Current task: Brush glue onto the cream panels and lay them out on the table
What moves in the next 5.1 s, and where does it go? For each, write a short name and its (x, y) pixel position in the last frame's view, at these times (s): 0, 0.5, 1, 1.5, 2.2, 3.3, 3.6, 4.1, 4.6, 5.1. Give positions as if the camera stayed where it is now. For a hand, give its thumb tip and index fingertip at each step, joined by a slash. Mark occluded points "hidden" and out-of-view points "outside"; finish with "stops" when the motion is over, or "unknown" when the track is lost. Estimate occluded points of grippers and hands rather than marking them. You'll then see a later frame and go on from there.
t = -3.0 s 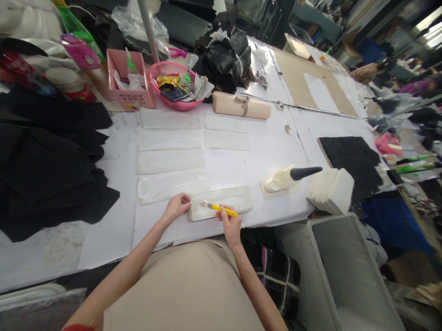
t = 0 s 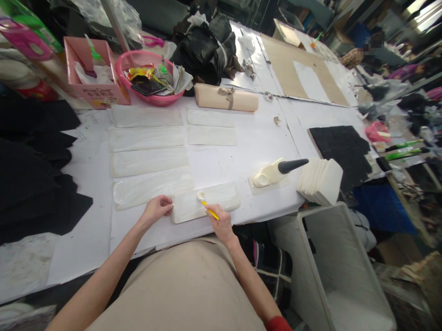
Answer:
yellow glue brush: (209, 209) (239, 217) (204, 227) (232, 210) (247, 200) (244, 197) (244, 197) (243, 196) (247, 199) (263, 200)
left hand: (176, 206)/(171, 204) (177, 206)/(171, 204) (177, 206)/(171, 204) (176, 206)/(171, 204) (171, 207)/(172, 203) (177, 204)/(175, 204) (175, 205)/(174, 205) (178, 209)/(181, 209) (174, 205)/(171, 206) (184, 191)/(181, 193)
right hand: (209, 212)/(206, 207) (238, 219)/(235, 214) (205, 230)/(201, 226) (235, 214)/(232, 209) (244, 204)/(241, 196) (241, 205)/(237, 194) (241, 204)/(236, 194) (241, 202)/(236, 193) (249, 200)/(245, 195) (264, 201)/(260, 197)

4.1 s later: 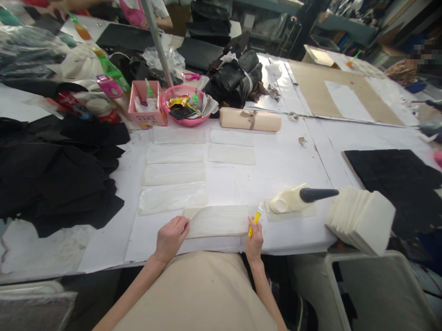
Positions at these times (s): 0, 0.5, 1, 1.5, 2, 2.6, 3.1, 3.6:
yellow glue brush: (255, 222) (259, 226) (276, 231) (280, 226) (273, 217) (270, 216) (259, 216) (253, 220)
cream panel: (218, 221) (215, 222) (220, 219) (239, 175) (236, 176) stops
left hand: (187, 225)/(190, 224) (185, 219)/(183, 220) (194, 208)/(192, 209) (219, 168)/(215, 168) (215, 168)/(212, 169) (211, 168)/(210, 168) (183, 208)/(179, 208) (184, 228)/(180, 230)
right hand: (252, 228)/(248, 217) (261, 228)/(257, 221) (277, 233)/(274, 226) (282, 229)/(278, 224) (274, 218)/(270, 214) (271, 218)/(268, 212) (253, 222)/(250, 215) (245, 226)/(245, 222)

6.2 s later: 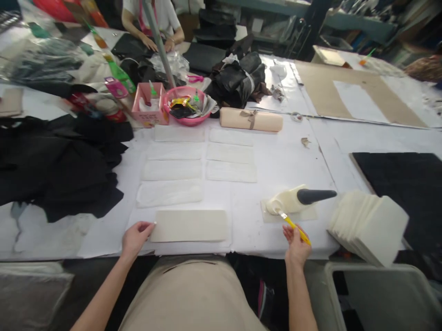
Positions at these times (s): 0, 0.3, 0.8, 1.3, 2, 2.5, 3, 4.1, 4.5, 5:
yellow glue brush: (293, 226) (283, 239) (177, 230) (165, 223) (168, 225) (220, 233) (169, 246) (204, 249) (213, 243) (212, 230)
left hand: (155, 224)/(150, 228) (156, 220)/(153, 222) stops
right hand: (295, 227)/(295, 225) (284, 242)/(284, 239) (178, 232)/(183, 228) (164, 224)/(170, 220) (169, 225)/(175, 223) (216, 235)/(223, 230) (170, 249)/(176, 243) (199, 255)/(203, 247) (207, 250)/(210, 242) (209, 234)/(211, 227)

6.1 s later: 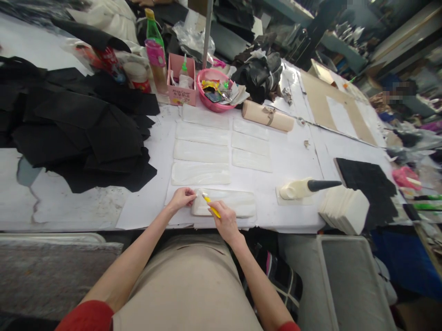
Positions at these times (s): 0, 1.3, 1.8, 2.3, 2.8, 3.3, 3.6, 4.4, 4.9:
yellow glue brush: (211, 206) (230, 209) (241, 219) (262, 224) (257, 215) (245, 213) (223, 215) (221, 225) (261, 230)
right hand: (210, 211)/(206, 206) (235, 210)/(232, 209) (240, 222)/(237, 218) (260, 227)/(257, 223) (257, 220)/(254, 215) (246, 214)/(243, 210) (227, 218)/(223, 214) (223, 229)/(220, 225) (261, 233)/(259, 227)

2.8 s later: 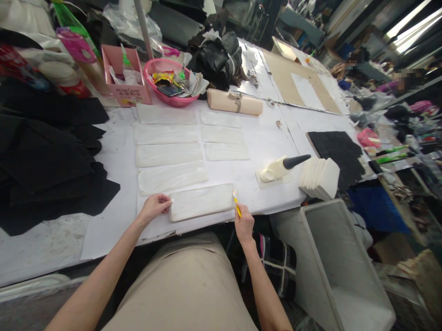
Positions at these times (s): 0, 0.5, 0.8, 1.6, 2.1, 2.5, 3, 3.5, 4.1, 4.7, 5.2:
yellow glue brush: (237, 206) (225, 206) (200, 215) (199, 226) (243, 219) (248, 214) (253, 214) (270, 219) (275, 217) (272, 214) (271, 213)
cream panel: (202, 202) (202, 202) (202, 202) (202, 202) (204, 203) (206, 201) (209, 200) (240, 178) (244, 170) (233, 172) (235, 171)
left hand: (175, 203)/(170, 203) (175, 202)/(170, 203) (173, 203)/(170, 204) (172, 204)/(170, 204) (172, 203)/(170, 204) (172, 204)/(172, 205) (180, 200)/(176, 200) (240, 165)/(234, 165) (226, 164)/(223, 163) (212, 168)/(210, 168) (212, 169)/(211, 168)
right hand: (237, 210)/(234, 206) (226, 207)/(222, 204) (204, 217)/(201, 214) (202, 229)/(198, 225) (243, 222)/(241, 217) (248, 218)/(247, 213) (254, 218)/(253, 213) (271, 222)/(270, 217) (276, 219)/(273, 216) (274, 217)/(271, 213) (272, 214)/(269, 211)

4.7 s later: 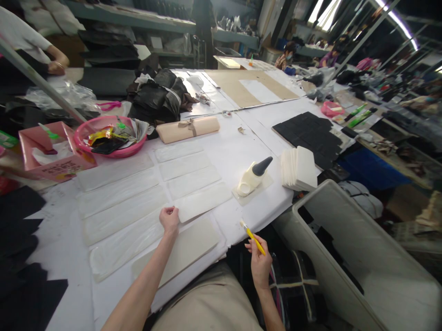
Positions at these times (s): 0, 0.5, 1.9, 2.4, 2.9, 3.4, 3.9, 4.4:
yellow glue brush: (253, 237) (251, 236) (251, 200) (258, 198) (216, 234) (150, 293) (209, 254) (151, 271)
left hand: (177, 208)/(174, 209) (178, 208)/(176, 208) (138, 277)/(134, 280) stops
right hand: (254, 242)/(253, 236) (251, 239)/(250, 234) (250, 200)/(247, 198) (259, 196)/(261, 196) (219, 237)/(221, 231) (152, 295)/(153, 289) (209, 256)/(212, 249) (153, 275)/(154, 267)

